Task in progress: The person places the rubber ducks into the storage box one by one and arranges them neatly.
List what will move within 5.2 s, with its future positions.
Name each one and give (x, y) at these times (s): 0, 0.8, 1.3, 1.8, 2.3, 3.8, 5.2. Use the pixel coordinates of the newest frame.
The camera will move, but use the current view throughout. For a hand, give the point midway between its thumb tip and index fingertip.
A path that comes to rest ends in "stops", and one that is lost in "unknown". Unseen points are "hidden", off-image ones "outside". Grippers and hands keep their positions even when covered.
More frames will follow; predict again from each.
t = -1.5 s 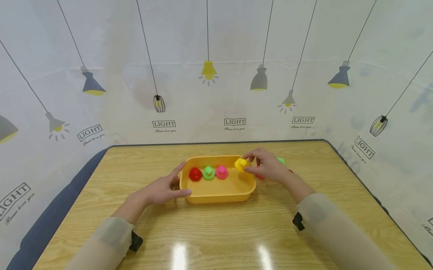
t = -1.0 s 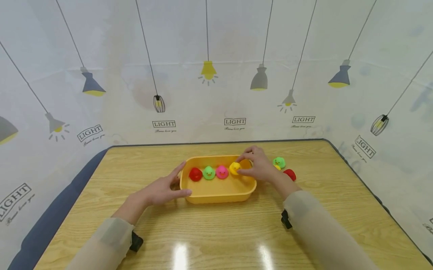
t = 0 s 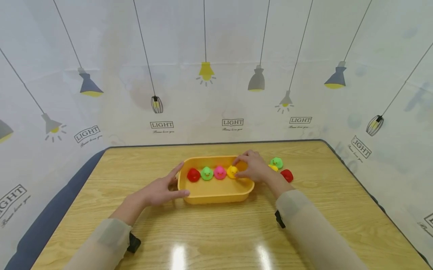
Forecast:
right hand: (234, 169) (234, 170) (234, 170) (234, 166) (251, 162) (292, 175) (285, 173)

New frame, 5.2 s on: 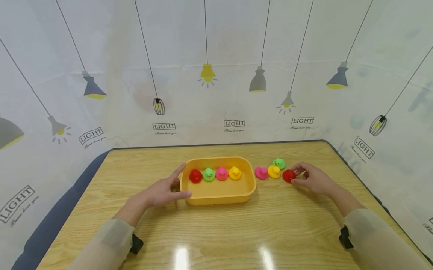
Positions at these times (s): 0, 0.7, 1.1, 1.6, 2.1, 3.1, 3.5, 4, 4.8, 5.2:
red rubber duck: (289, 176) (285, 175) (267, 174) (245, 174) (222, 178) (200, 189) (197, 189) stops
right hand: (287, 174) (285, 174) (269, 173) (246, 173) (225, 177) (202, 185) (200, 185) (198, 185) (206, 182) (222, 180)

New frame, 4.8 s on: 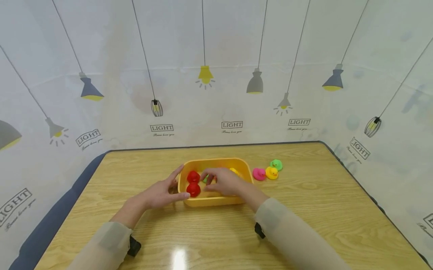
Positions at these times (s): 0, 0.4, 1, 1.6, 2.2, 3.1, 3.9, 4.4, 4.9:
right hand: (204, 183) (220, 181) (247, 179) (273, 177) (280, 165) (273, 160) (276, 160) (277, 160) (270, 161)

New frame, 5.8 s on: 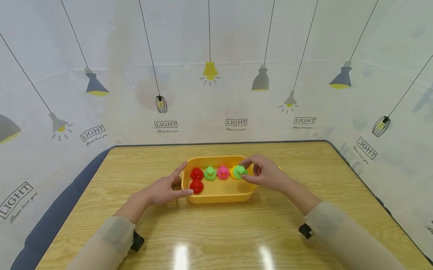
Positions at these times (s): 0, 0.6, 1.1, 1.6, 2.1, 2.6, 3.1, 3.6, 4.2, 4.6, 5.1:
green rubber duck: (239, 172) (219, 178) (211, 181) (212, 185) stops
right hand: (240, 171) (220, 177) (213, 179) (213, 181) (214, 184) (214, 185) (214, 185) (213, 185) (214, 181) (226, 180) (249, 179)

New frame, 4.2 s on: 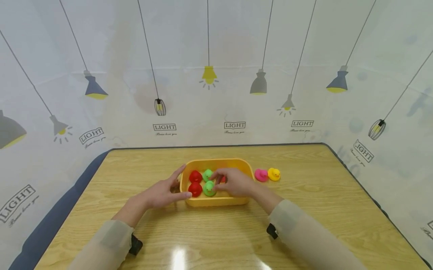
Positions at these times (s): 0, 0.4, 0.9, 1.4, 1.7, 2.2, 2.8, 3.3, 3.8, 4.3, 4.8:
pink rubber duck: (261, 175) (261, 175) (261, 175) (261, 175) (261, 175) (261, 175) (261, 175) (261, 174) (262, 171) (258, 171) (245, 175)
right hand: (213, 183) (224, 182) (247, 181) (264, 182) (270, 175) (272, 169) (262, 171) (261, 172) (261, 170) (256, 170) (245, 174)

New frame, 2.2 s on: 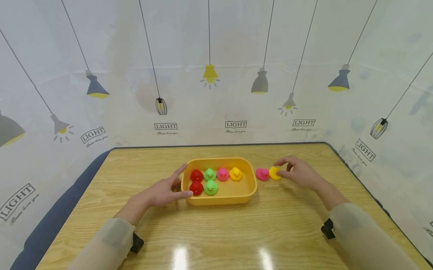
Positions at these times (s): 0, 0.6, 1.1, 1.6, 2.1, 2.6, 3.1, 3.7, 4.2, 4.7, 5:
pink rubber duck: (262, 174) (262, 174) (262, 173) (264, 170) (259, 170) (246, 174) (232, 180) (225, 182) (226, 187) stops
right hand: (273, 168) (263, 170) (262, 171) (262, 169) (257, 170) (246, 173) (233, 178) (226, 179) (227, 184) stops

